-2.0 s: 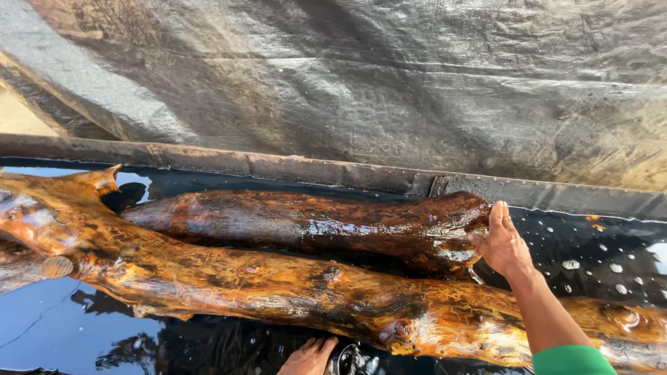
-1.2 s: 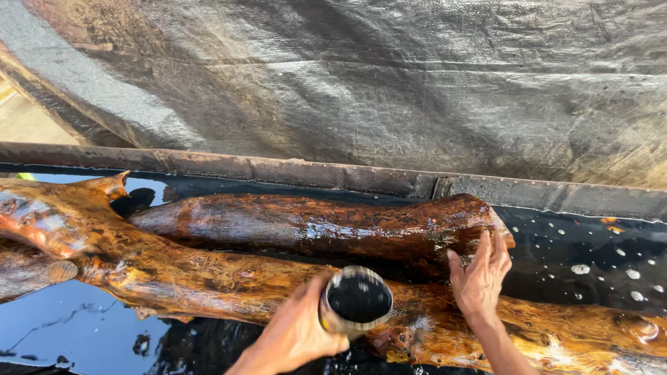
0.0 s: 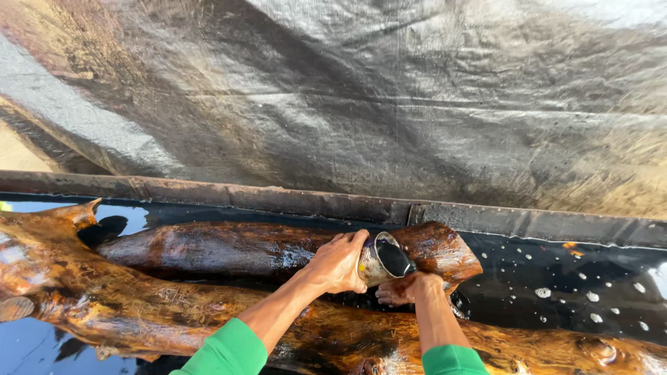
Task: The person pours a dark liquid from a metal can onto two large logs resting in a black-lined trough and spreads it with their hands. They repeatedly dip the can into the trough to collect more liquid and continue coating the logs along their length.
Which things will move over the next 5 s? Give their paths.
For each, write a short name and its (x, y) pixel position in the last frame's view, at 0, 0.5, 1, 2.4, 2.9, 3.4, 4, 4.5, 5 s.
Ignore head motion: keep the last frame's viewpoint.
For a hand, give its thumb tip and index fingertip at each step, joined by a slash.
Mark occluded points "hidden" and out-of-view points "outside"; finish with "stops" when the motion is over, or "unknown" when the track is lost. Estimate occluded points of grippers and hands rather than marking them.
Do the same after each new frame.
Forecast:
metal can with purple and yellow label: (380, 260) (386, 266) (391, 266) (389, 259) (357, 262) (289, 323) outside outside outside
left hand: (362, 294)/(362, 232) (365, 301)/(367, 240) (370, 298)/(377, 235) (361, 267)/(381, 229) (334, 275)/(358, 230) (275, 374)/(258, 296) outside outside/(270, 374) outside
right hand: (430, 281)/(382, 297) (438, 292)/(386, 312) (440, 293)/(385, 309) (439, 292)/(390, 310) (449, 293)/(394, 311) (438, 294)/(390, 314) (494, 287)/(460, 287) (478, 310)/(472, 302) (472, 311)/(469, 302)

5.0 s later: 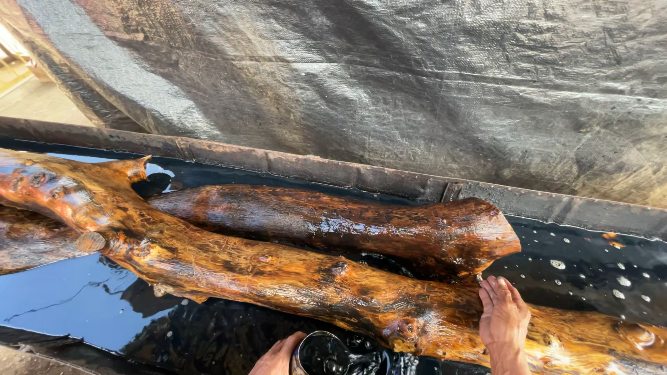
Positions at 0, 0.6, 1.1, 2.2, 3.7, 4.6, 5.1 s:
metal can with purple and yellow label: (318, 357) (370, 244) (411, 211) (409, 208) (326, 205) (330, 203) (239, 202)
left hand: (318, 356)/(310, 325) (363, 284)/(343, 222) (397, 242)/(391, 187) (393, 231)/(390, 183) (310, 225)/(315, 184) (308, 207)/(323, 177) (223, 216)/(227, 177)
right hand: (501, 274)/(498, 268) (410, 274)/(442, 258) (433, 232)/(452, 192) (423, 241)/(446, 197) (364, 243)/(375, 202) (348, 235)/(361, 214) (351, 237)/(362, 200)

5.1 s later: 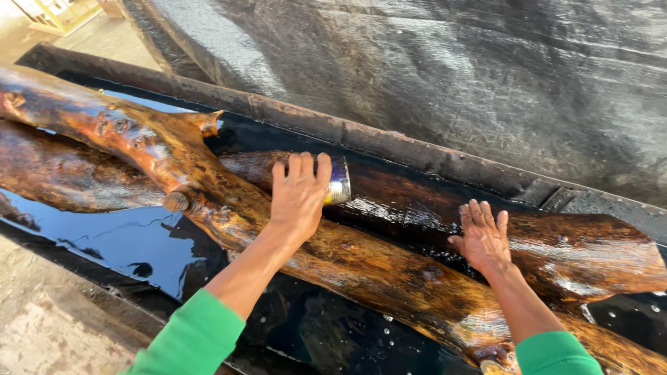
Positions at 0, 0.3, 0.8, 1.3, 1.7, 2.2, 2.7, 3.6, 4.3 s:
metal can with purple and yellow label: (331, 180) (293, 286) (313, 326) (327, 324) (330, 327) (332, 307) (366, 282) (331, 260) (235, 234)
left hand: (311, 193)/(323, 150) (278, 325)/(277, 253) (294, 336)/(312, 295) (311, 330)/(328, 289) (319, 346)/(327, 293) (318, 345)/(314, 275) (354, 325)/(343, 250) (322, 301)/(311, 230) (224, 268)/(214, 203)
right hand: (442, 233)/(460, 193) (432, 239)/(459, 207) (405, 250)/(419, 235) (403, 247)/(423, 232) (404, 246)/(425, 231) (402, 248)/(418, 235) (407, 252)/(418, 237) (399, 253)/(427, 236) (354, 237)/(381, 225)

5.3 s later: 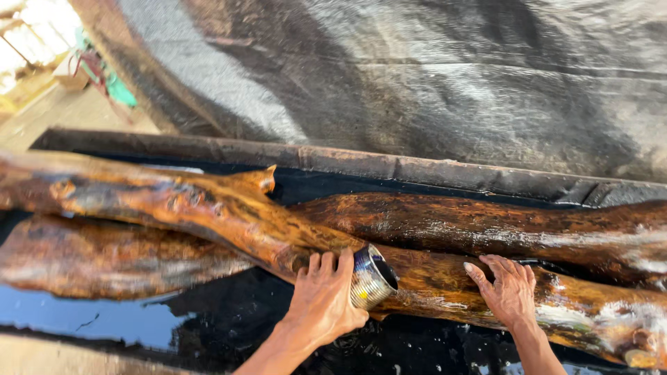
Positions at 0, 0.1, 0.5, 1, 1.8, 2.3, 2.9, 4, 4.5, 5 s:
metal can with purple and yellow label: (369, 277) (366, 276) (393, 282) (374, 278) (419, 279) (398, 274) (423, 291) (427, 358) (431, 364) (432, 323)
left hand: (358, 316)/(345, 251) (354, 312)/(341, 248) (384, 319)/(368, 253) (367, 319)/(352, 249) (400, 309)/(402, 248) (371, 296)/(389, 240) (402, 330)/(406, 258) (409, 374)/(420, 330) outside/(415, 330) (423, 358)/(407, 290)
right hand: (462, 263)/(479, 250) (460, 263)/(478, 251) (417, 271)/(432, 248) (403, 281)/(415, 252) (431, 326)/(451, 299) (472, 309)/(449, 321) (497, 332)/(447, 329) (505, 342)/(510, 334) (502, 292)/(495, 267) (495, 293)/(487, 271)

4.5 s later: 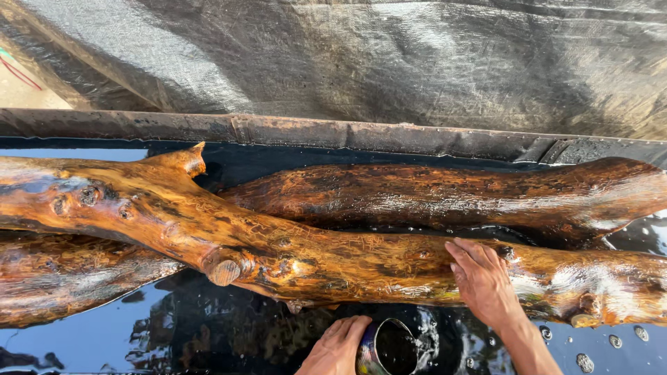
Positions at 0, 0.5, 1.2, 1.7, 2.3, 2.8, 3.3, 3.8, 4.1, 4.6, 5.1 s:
metal can with purple and yellow label: (384, 350) (379, 319) (389, 290) (408, 269) (406, 256) (401, 254) (396, 253) (407, 249) (390, 251) (414, 251) (393, 253)
left hand: (383, 367)/(369, 313) (370, 360)/(354, 282) (378, 335)/(364, 257) (396, 314)/(384, 237) (389, 295)/(386, 224) (386, 296)/(381, 223) (381, 293)/(378, 228) (391, 289)/(387, 223) (374, 292)/(371, 223) (394, 286)/(395, 221) (372, 283)/(378, 222)
right hand: (455, 268)/(449, 243) (449, 268)/(441, 246) (446, 269)/(437, 244) (442, 258)/(437, 239) (422, 220)/(416, 229) (429, 222)/(415, 225) (432, 224)/(415, 222) (430, 225)/(415, 224) (428, 224)/(419, 221) (429, 225)/(415, 223) (433, 226)/(416, 221)

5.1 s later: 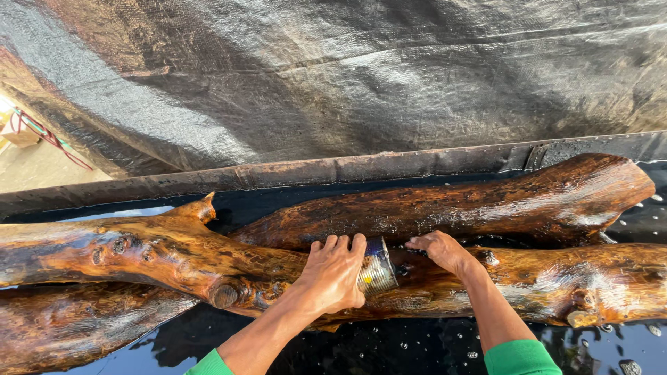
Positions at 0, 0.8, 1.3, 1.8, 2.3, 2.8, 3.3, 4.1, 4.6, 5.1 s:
metal can with purple and yellow label: (372, 267) (404, 250) (360, 315) (366, 364) (381, 365) (386, 367) outside (317, 352) (288, 311) (305, 295)
left hand: (355, 296)/(357, 240) (372, 260)/(389, 221) (346, 348)/(336, 284) (364, 348)/(356, 338) (380, 349)/(373, 332) (386, 374)/(383, 336) outside/(375, 340) outside/(286, 326) (287, 352)/(258, 292) (305, 341)/(271, 276)
right hand: (415, 241)/(402, 239) (425, 238)/(414, 238) (414, 235)/(411, 241) (467, 276)/(463, 258) (451, 297)/(454, 270) (487, 337)/(496, 318) (444, 342)/(454, 327) (418, 310)/(424, 293) (348, 247)/(348, 247) (341, 250)/(339, 250)

